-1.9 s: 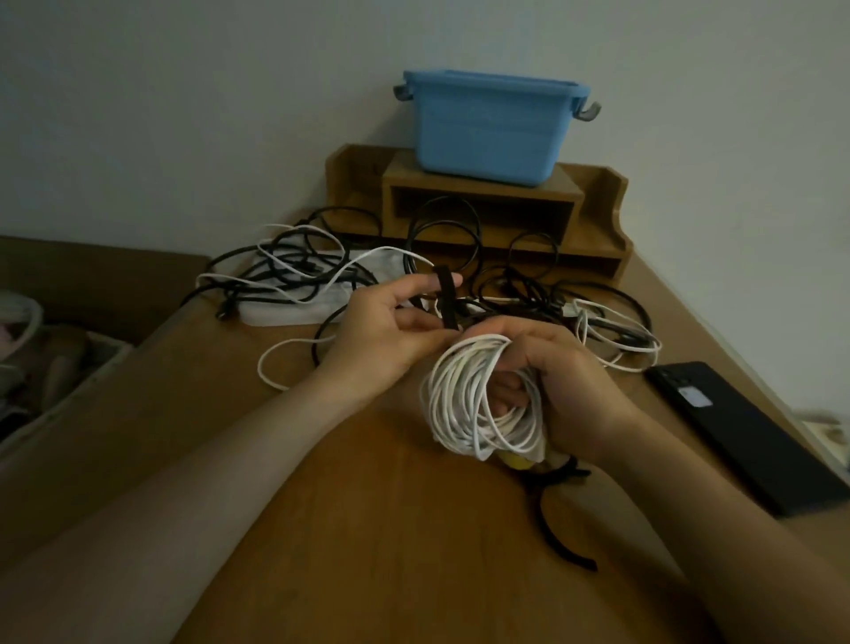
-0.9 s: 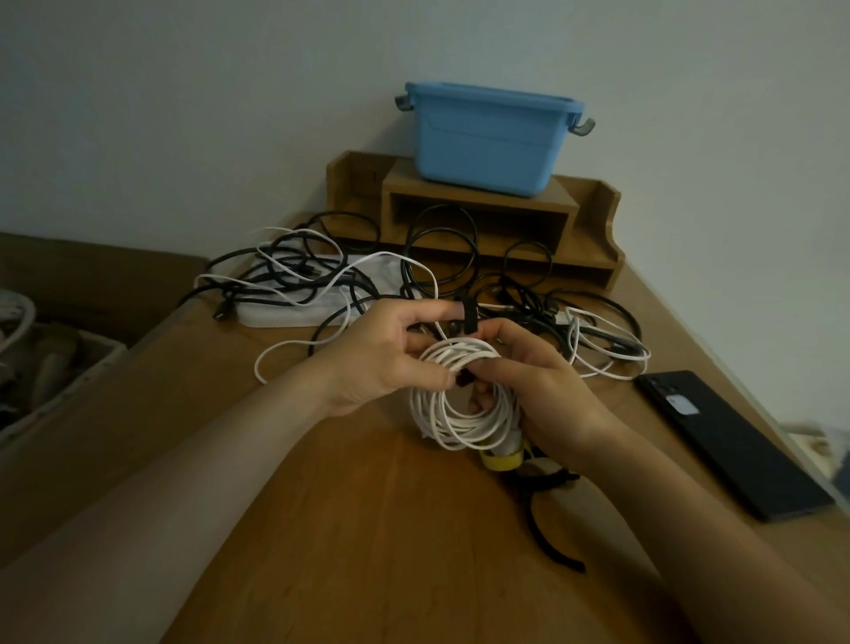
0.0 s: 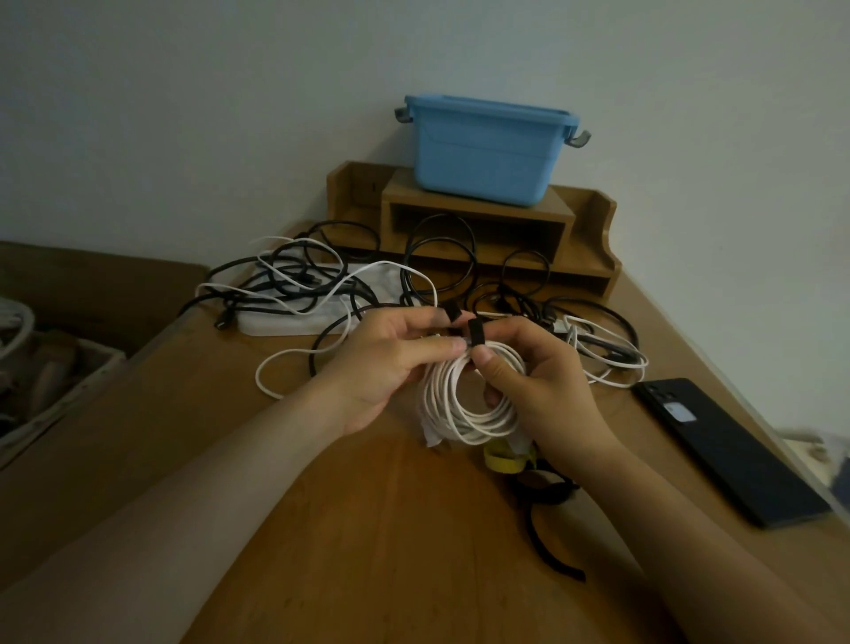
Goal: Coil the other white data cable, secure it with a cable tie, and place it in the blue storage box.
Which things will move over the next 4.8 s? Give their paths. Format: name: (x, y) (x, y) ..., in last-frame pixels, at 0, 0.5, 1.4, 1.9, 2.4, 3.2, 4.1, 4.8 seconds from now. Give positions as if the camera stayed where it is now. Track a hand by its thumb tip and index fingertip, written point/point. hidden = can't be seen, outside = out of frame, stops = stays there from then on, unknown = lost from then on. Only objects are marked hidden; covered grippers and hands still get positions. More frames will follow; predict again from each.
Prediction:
coiled white cable: (471, 393) (463, 409) (471, 421) (470, 425) (464, 393) (479, 362) (487, 334) (558, 198)
black cable tie: (475, 332) (444, 341) (473, 377) (476, 378) (456, 348) (510, 317) (524, 312) (590, 170)
left hand: (456, 347)/(470, 324) (436, 317)/(423, 276) (467, 371)/(474, 355) (470, 382)/(470, 363) (457, 350)/(437, 337) (486, 355)/(499, 330) (447, 270)/(453, 273) (443, 153)/(449, 93)
right hand: (476, 353)/(471, 339) (460, 370)/(453, 355) (478, 358)/(472, 362) (475, 361)/(470, 365) (479, 358)/(457, 344) (512, 325)/(497, 313) (523, 316)/(523, 300) (589, 177)/(591, 159)

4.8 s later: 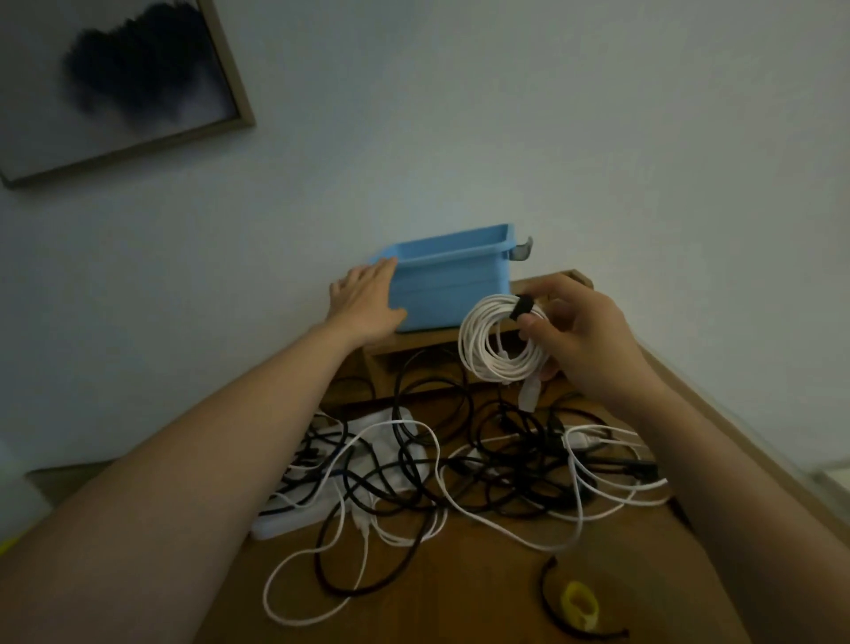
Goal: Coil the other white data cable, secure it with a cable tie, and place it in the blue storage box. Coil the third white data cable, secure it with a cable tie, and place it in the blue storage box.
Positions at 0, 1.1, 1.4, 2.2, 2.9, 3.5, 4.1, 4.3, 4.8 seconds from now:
coiled white cable: (502, 340) (420, 218) (406, 267) hidden hidden hidden hidden hidden hidden
black cable tie: (522, 307) (443, 188) (422, 246) hidden hidden hidden hidden hidden hidden
blue storage box: (446, 279) (433, 269) (434, 270) (415, 278) (419, 286) stops
long white cable: (600, 465) (600, 465) (600, 465) (600, 465) (600, 465) (614, 469) (585, 412) (586, 395) (505, 418)
left hand: (401, 309)/(392, 257) (400, 315)/(405, 294) (406, 332)/(403, 316) (375, 281)/(373, 257) (603, 541)/(592, 474) (519, 503)/(522, 525) (552, 404)/(556, 405) (614, 419)/(591, 370) (454, 394)/(468, 420)
right hand: (523, 314)/(520, 296) (447, 197)/(446, 193) (420, 249)/(426, 245) (479, 269)/(464, 274) (605, 480)/(594, 475) (580, 441)/(573, 431) (574, 353)/(582, 361) (563, 348)/(566, 357) (561, 313)/(554, 336)

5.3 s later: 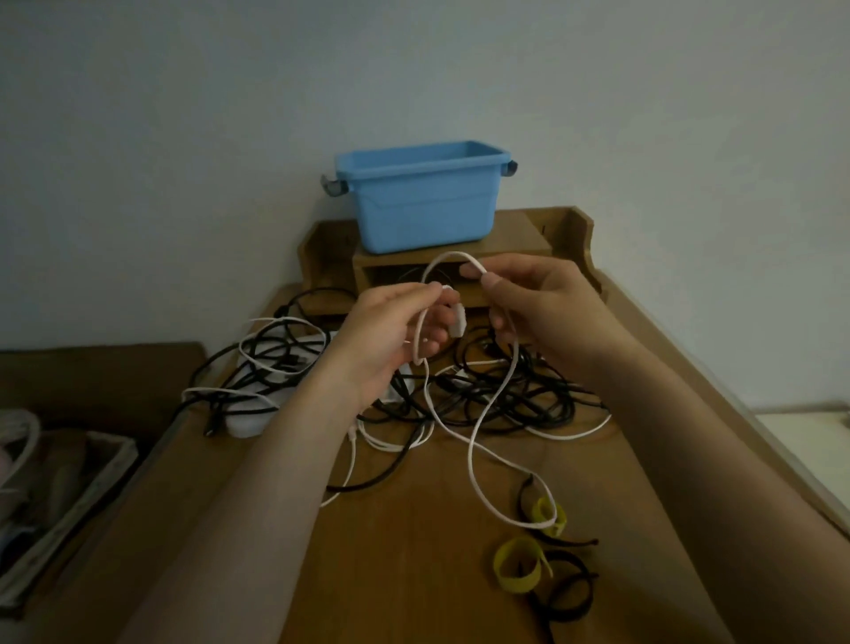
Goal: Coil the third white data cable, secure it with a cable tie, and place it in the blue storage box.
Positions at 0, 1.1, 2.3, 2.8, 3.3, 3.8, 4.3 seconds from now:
long white cable: (452, 345) (433, 369) (488, 368) (471, 372) (555, 254) (587, 298) (500, 355)
left hand: (436, 287)/(459, 299) (441, 282)/(451, 300) (476, 374)/(485, 361) (448, 364)/(448, 347) (436, 330)/(441, 331) (453, 361)/(453, 365) (483, 333)/(467, 328)
right hand: (490, 279)/(466, 274) (477, 286)/(484, 314) (493, 317)/(473, 323) (481, 373)/(486, 388) (616, 210)/(614, 233) (617, 227)/(599, 231) (483, 306)/(470, 354)

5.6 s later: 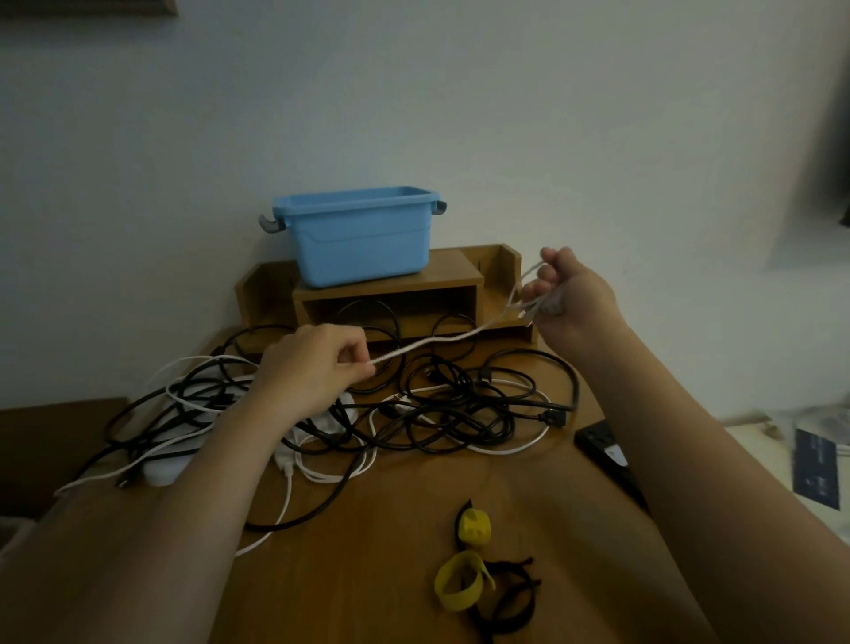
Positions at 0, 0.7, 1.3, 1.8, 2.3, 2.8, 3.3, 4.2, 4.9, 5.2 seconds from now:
long white cable: (518, 299) (414, 363) (388, 345) (524, 289) (463, 329) (406, 364) (410, 353) (484, 306) (421, 327) (537, 298)
left hand: (377, 362)/(368, 369) (365, 286)/(370, 294) (373, 329)/(388, 325) (356, 338)/(360, 342) (417, 384)/(416, 395) (375, 303)/(382, 311) (397, 332)/(403, 332) (428, 396)/(432, 400) (383, 338)/(377, 335) (356, 348)/(356, 351)
right hand: (560, 253)/(540, 258) (414, 309)/(394, 358) (418, 313)/(416, 342) (564, 282)/(555, 287) (465, 285)/(452, 307) (411, 325)/(418, 351) (428, 317)/(438, 342) (487, 269)/(469, 279) (439, 288)/(440, 317) (582, 274)/(567, 285)

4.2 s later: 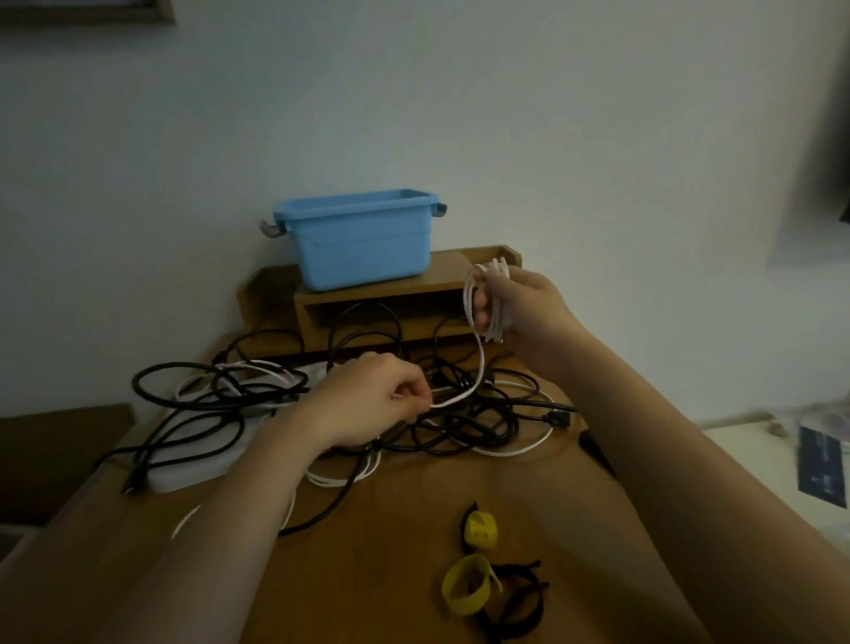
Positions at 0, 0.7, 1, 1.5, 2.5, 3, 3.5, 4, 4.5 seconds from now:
long white cable: (485, 308) (423, 330) (538, 298) (516, 302) (420, 337) (543, 284) (488, 304) (475, 300) (452, 314)
left hand: (431, 399)/(435, 403) (385, 342)/(379, 339) (357, 353)/(357, 355) (365, 363)/(364, 372) (371, 330)/(373, 330) (370, 351)/(374, 353) (371, 285)/(381, 296) (419, 399)/(420, 423) (383, 350)/(391, 366)
right hand: (487, 270)/(469, 282) (440, 291)/(441, 320) (582, 274)/(567, 286) (547, 271)/(529, 283) (441, 286)/(445, 314) (589, 252)/(573, 268) (519, 259)/(504, 283) (483, 256)/(471, 271) (467, 275)/(453, 292)

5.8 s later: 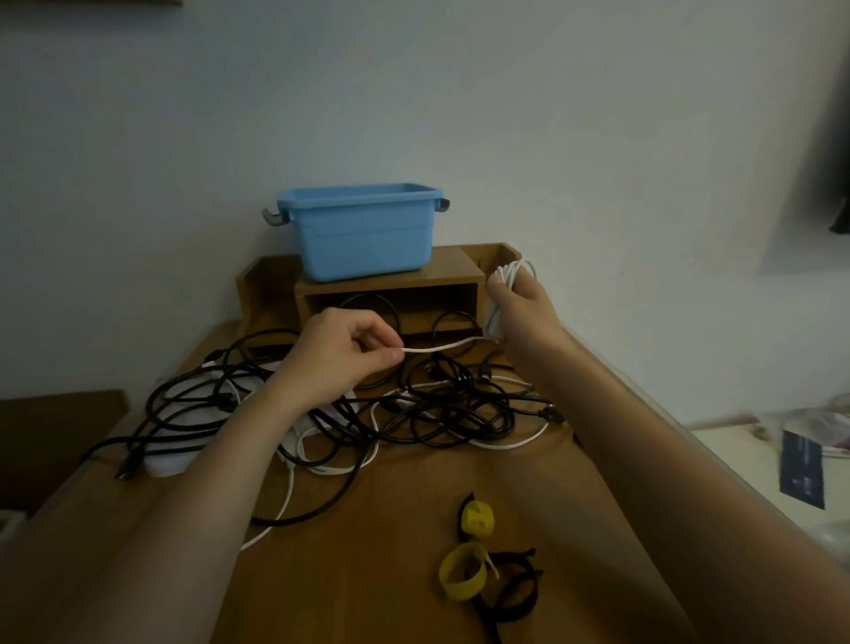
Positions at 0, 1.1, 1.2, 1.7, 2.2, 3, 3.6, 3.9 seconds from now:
long white cable: (506, 291) (415, 364) (409, 360) (466, 300) (548, 294) (423, 331) (426, 359) (410, 333)
left hand: (402, 350)/(403, 344) (417, 349)/(422, 332) (405, 332)/(412, 325) (363, 342)/(363, 339) (355, 330)/(354, 335) (396, 310)/(403, 339) (429, 349)/(432, 323) (402, 310)/(419, 298)
right hand: (490, 274)/(479, 289) (425, 323)/(429, 349) (425, 333)/(425, 354) (501, 271)/(490, 283) (581, 279)/(567, 288) (425, 305)/(409, 327) (421, 309)/(421, 336) (430, 283)/(427, 306)

